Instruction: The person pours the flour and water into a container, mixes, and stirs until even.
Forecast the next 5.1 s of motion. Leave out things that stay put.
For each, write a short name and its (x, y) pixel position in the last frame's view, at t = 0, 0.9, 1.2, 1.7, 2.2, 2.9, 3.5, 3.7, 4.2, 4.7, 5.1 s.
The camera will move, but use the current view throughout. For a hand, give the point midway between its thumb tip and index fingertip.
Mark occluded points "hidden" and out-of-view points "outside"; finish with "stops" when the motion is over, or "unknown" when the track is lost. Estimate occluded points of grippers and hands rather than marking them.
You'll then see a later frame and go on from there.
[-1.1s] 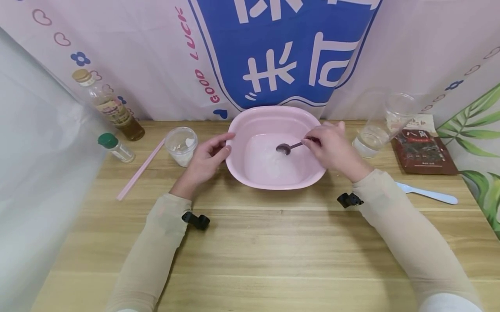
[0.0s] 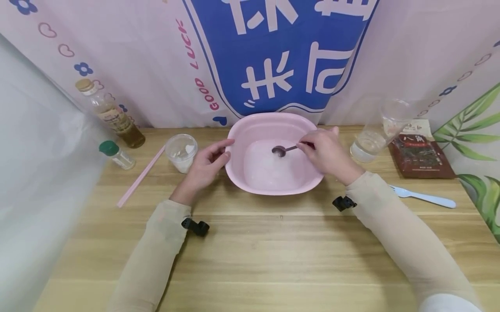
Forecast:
dark brown spoon: (291, 148) (297, 154) (295, 160) (280, 162) (293, 151) (281, 161) (290, 155) (286, 158) (283, 163) (288, 160) (291, 156)
right hand: (290, 147) (296, 152) (295, 157) (283, 161) (292, 150) (285, 158) (294, 153) (288, 157) (285, 164) (292, 160) (295, 156)

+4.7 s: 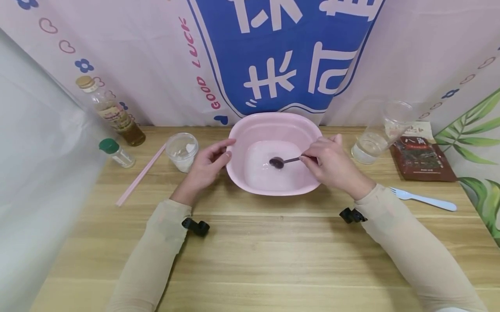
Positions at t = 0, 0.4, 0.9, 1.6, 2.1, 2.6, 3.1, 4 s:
dark brown spoon: (290, 160) (293, 157) (288, 166) (285, 155) (278, 164) (288, 160) (288, 160) (281, 171)

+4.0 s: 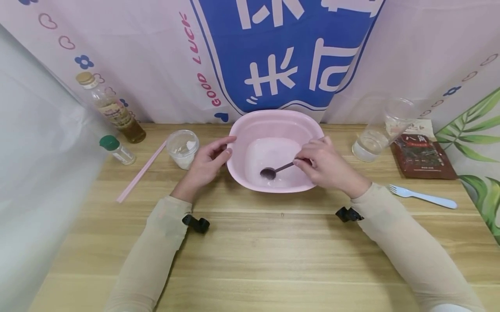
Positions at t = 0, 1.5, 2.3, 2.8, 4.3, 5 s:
dark brown spoon: (281, 168) (289, 150) (274, 156) (304, 142) (290, 166) (294, 146)
right hand: (289, 163) (290, 150) (280, 156) (304, 143) (296, 159) (297, 145)

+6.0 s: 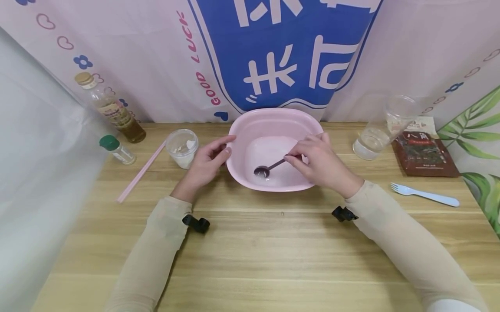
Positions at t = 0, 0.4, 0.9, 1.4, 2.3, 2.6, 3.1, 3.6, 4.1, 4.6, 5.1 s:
dark brown spoon: (275, 165) (289, 146) (298, 162) (271, 155) (282, 164) (280, 150) (299, 150) (277, 166) (293, 153) (287, 168) (287, 158)
right hand: (280, 160) (290, 147) (303, 151) (277, 154) (288, 155) (284, 151) (305, 147) (286, 165) (295, 157) (295, 166) (293, 161)

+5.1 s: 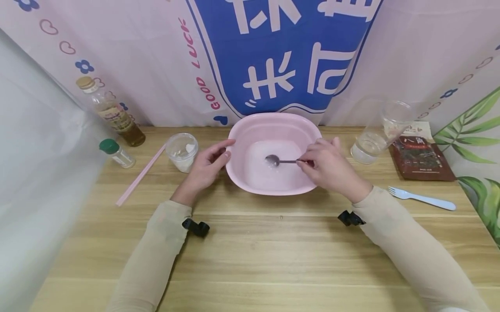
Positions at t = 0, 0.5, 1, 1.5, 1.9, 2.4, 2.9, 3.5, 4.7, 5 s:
dark brown spoon: (286, 161) (293, 163) (282, 158) (291, 172) (306, 160) (291, 175) (285, 156) (288, 150) (297, 151) (277, 162)
right hand: (291, 165) (300, 164) (286, 162) (300, 172) (311, 160) (300, 170) (289, 157) (288, 152) (298, 154) (283, 165)

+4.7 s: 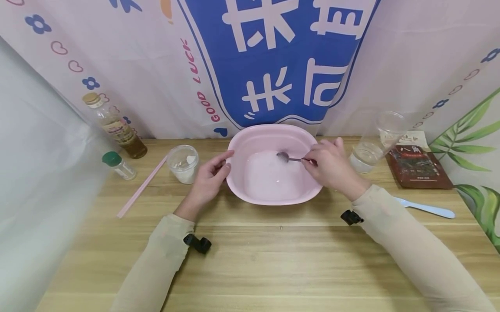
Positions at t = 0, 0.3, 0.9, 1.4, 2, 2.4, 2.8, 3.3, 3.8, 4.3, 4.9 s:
dark brown spoon: (295, 159) (275, 171) (277, 166) (297, 157) (300, 169) (278, 174) (292, 156) (278, 171) (294, 174) (297, 160) (266, 182)
right hand: (296, 163) (282, 174) (283, 168) (301, 156) (306, 160) (286, 170) (294, 157) (284, 175) (302, 172) (298, 163) (275, 184)

